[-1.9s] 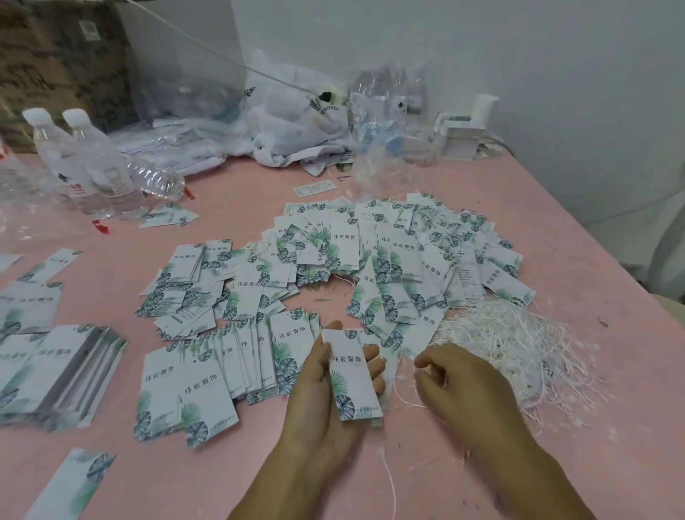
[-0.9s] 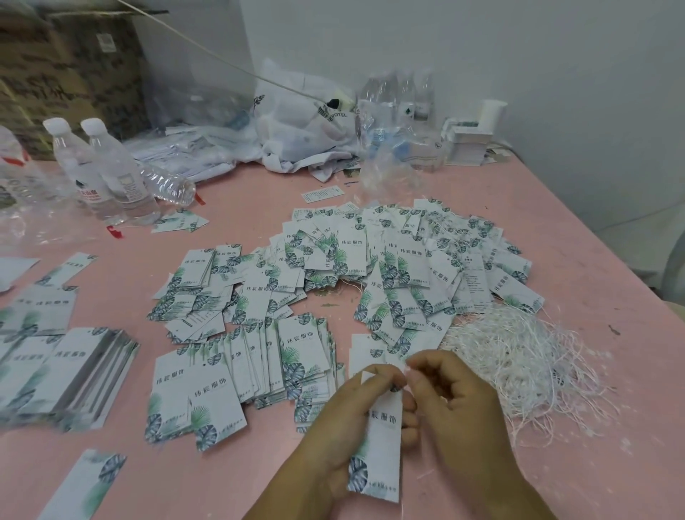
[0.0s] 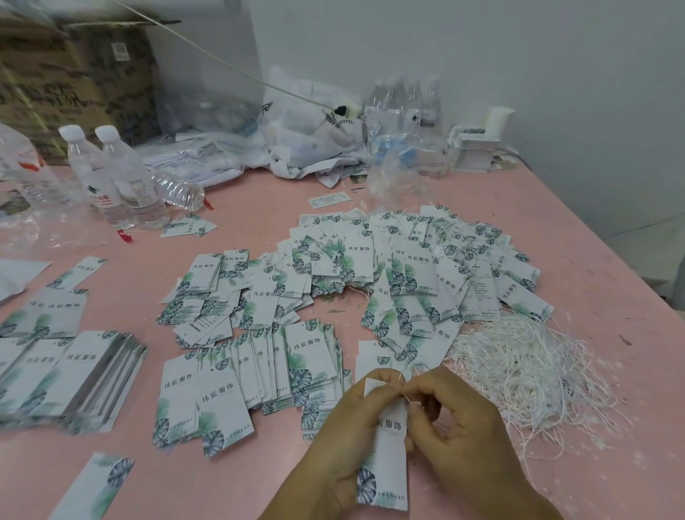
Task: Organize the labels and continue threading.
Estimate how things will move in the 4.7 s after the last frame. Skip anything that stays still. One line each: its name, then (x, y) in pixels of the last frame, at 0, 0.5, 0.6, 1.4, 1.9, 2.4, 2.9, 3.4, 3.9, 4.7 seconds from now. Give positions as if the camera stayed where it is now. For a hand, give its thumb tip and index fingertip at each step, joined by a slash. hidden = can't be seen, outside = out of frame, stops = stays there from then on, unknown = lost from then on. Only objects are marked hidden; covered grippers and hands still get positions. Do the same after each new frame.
white leaf-print paper label pair: (384, 444) (364, 415) (362, 413) (387, 440) (392, 442) (395, 422) (398, 418) (405, 421) (405, 418) (398, 418)
thin white string: (407, 399) (390, 387) (394, 383) (406, 379) (392, 381) (432, 369) (413, 381) (415, 378) (411, 382) (400, 384)
left hand: (407, 386)/(402, 388) (360, 351)/(355, 356) (356, 349)/(352, 353) (406, 379)/(406, 388) (408, 392)/(426, 395) (390, 377)/(409, 360) (405, 383)/(407, 355) (403, 380)/(409, 358) (417, 392)/(404, 360) (403, 385)/(392, 358)
right hand: (413, 404)/(400, 392) (440, 420)/(424, 419) (453, 420)/(441, 414) (409, 389)/(399, 363) (411, 378)/(395, 378) (458, 366)/(450, 350) (414, 381)/(412, 378) (423, 384)/(416, 380) (415, 386)/(411, 385) (404, 393)/(400, 393)

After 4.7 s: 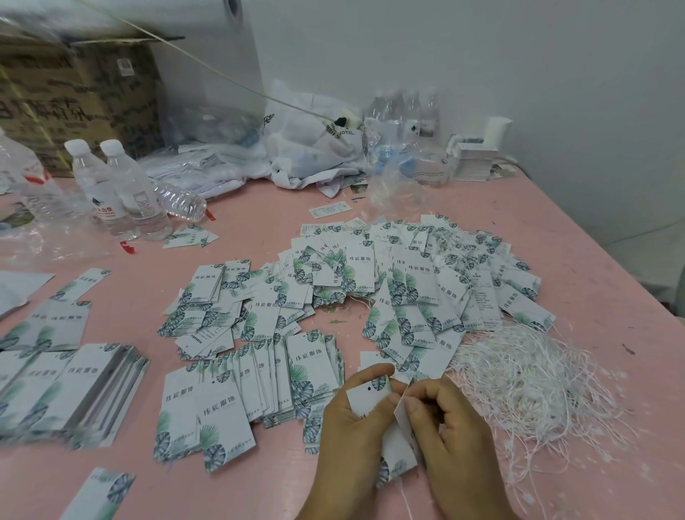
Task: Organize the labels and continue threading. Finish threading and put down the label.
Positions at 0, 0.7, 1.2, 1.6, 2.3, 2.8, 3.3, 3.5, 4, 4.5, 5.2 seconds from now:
white leaf-print paper label pair: (400, 431) (400, 429) (407, 432) (415, 435) (386, 432) (392, 435) (405, 432) (401, 427) (397, 405) (383, 407) (410, 421)
thin white string: (402, 395) (405, 388) (411, 385) (423, 384) (401, 397) (395, 398) (407, 393) (402, 391) (398, 369) (375, 377) (411, 393)
left hand: (405, 398)/(394, 369) (411, 405)/(395, 370) (386, 380)/(368, 359) (397, 387)/(382, 365) (386, 380)/(386, 376) (377, 385)/(409, 405) (414, 399)/(413, 387) (396, 387)/(398, 388) (325, 355)/(335, 360) (328, 353)/(338, 358) (399, 402)/(407, 388)
right hand: (407, 405)/(403, 405) (408, 401)/(401, 402) (424, 390)/(421, 387) (441, 371)/(428, 369) (406, 404)/(406, 400) (399, 406)/(396, 400) (405, 401)/(406, 395) (406, 400)/(404, 393) (451, 379)/(439, 368) (430, 394)/(415, 382) (424, 402)/(416, 379)

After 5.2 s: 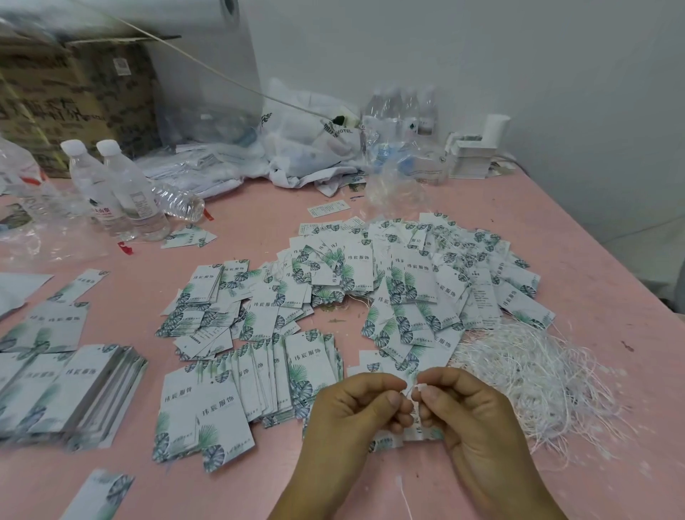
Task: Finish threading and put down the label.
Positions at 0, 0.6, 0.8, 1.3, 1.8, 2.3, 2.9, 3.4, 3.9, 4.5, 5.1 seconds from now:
white leaf-print paper label pair: (409, 420) (406, 425) (407, 426) (407, 429) (408, 430) (412, 431) (410, 431) (404, 425) (407, 419) (385, 415) (411, 402)
thin white string: (410, 392) (410, 394) (409, 396) (408, 398) (408, 398) (410, 398) (409, 397) (400, 390) (374, 384) (318, 356) hidden
left hand: (398, 401)/(406, 387) (411, 407)/(408, 398) (404, 403)/(407, 402) (407, 405)/(409, 408) (410, 403)/(412, 414) (411, 402)/(410, 413) (417, 409)/(410, 395) (403, 402)/(403, 398) (385, 401)/(383, 398) (306, 336)/(308, 343) (403, 399)/(415, 389)
right hand: (423, 401)/(414, 378) (414, 402)/(410, 391) (413, 400)/(414, 384) (412, 403)/(411, 382) (411, 402)/(410, 386) (409, 402)/(407, 391) (411, 409)/(402, 392) (405, 407)/(396, 392) (376, 444)/(383, 367) (384, 426)/(374, 413) (409, 414)/(394, 395)

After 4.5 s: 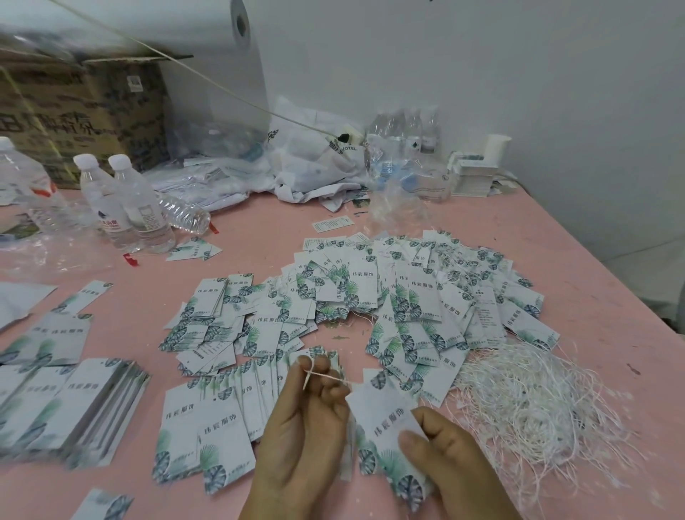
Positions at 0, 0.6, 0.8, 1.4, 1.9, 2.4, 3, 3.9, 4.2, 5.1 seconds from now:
white leaf-print paper label pair: (392, 437) (418, 424) (422, 416) (427, 268) (384, 273) stops
left hand: (313, 355)/(314, 362) (410, 421)/(422, 411) (404, 423)/(430, 410) (373, 411)/(391, 407) (403, 437)/(394, 440) (415, 435)/(415, 437) (414, 436)/(417, 433) (412, 442)/(425, 397) (420, 440)/(436, 430) (430, 442)/(432, 432)
right hand: (391, 450)/(380, 436) (416, 437)/(400, 417) (421, 431)/(403, 414) (429, 265)/(426, 256) (453, 417)/(451, 415) (446, 415)/(443, 404) (441, 395)/(434, 403) (417, 433)/(423, 436) (426, 421)/(419, 417) (430, 400)/(424, 422)

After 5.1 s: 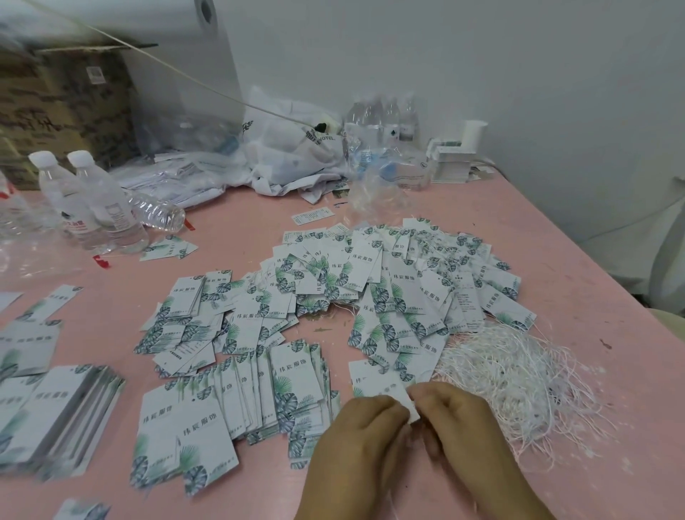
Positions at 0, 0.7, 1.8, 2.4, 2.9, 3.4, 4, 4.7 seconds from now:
white leaf-print paper label pair: (392, 401) (315, 390) (369, 409) (350, 399) (345, 401) (350, 411) (375, 432) (321, 403)
white leaf-print paper label: (369, 381) (375, 398) (415, 408) (403, 413) stops
thin white string: hidden hidden hidden (440, 418) (439, 413) (432, 432) (427, 401) (439, 378)
left hand: (410, 427)/(413, 417) (311, 385)/(318, 361) (368, 403)/(378, 388) (352, 397)/(355, 375) (347, 395)/(370, 390) (353, 395)/(376, 404) (410, 439)/(419, 424) (350, 407)/(348, 362)
right hand: (410, 387)/(405, 408) (361, 416)/(375, 376) (427, 388)/(432, 371) (471, 372)/(461, 361) (446, 415)/(450, 431) (441, 453)/(437, 445) (425, 396)/(431, 400) (460, 376)/(457, 375)

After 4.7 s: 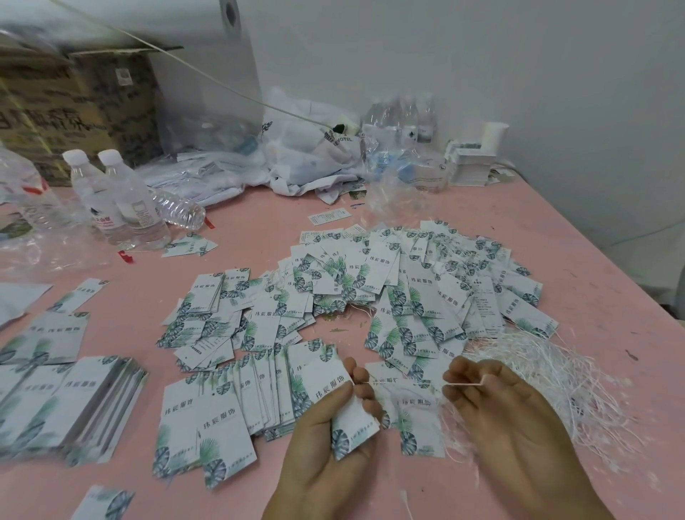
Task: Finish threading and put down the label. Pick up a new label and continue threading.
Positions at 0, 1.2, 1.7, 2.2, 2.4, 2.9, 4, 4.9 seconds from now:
white leaf-print paper label pair: (339, 403) (355, 409) (379, 418) (391, 423) (390, 423) (395, 429) (407, 446) (419, 446)
thin white string: (460, 384) (426, 396) (421, 403) (415, 411) (410, 415) (431, 401) (431, 404) (420, 406)
left hand: (370, 408)/(367, 364) (386, 401)/(386, 380) (412, 418)/(408, 397) (420, 429)/(417, 402) (399, 406)/(405, 399) (397, 408)/(414, 402) (417, 422)/(419, 397) (430, 424)/(415, 407)
right hand: (482, 382)/(478, 381) (462, 376)/(472, 379) (414, 406)/(420, 391) (411, 418)/(409, 411) (407, 424)/(408, 415) (430, 397)/(432, 407) (426, 410)/(427, 406) (415, 417)/(414, 418)

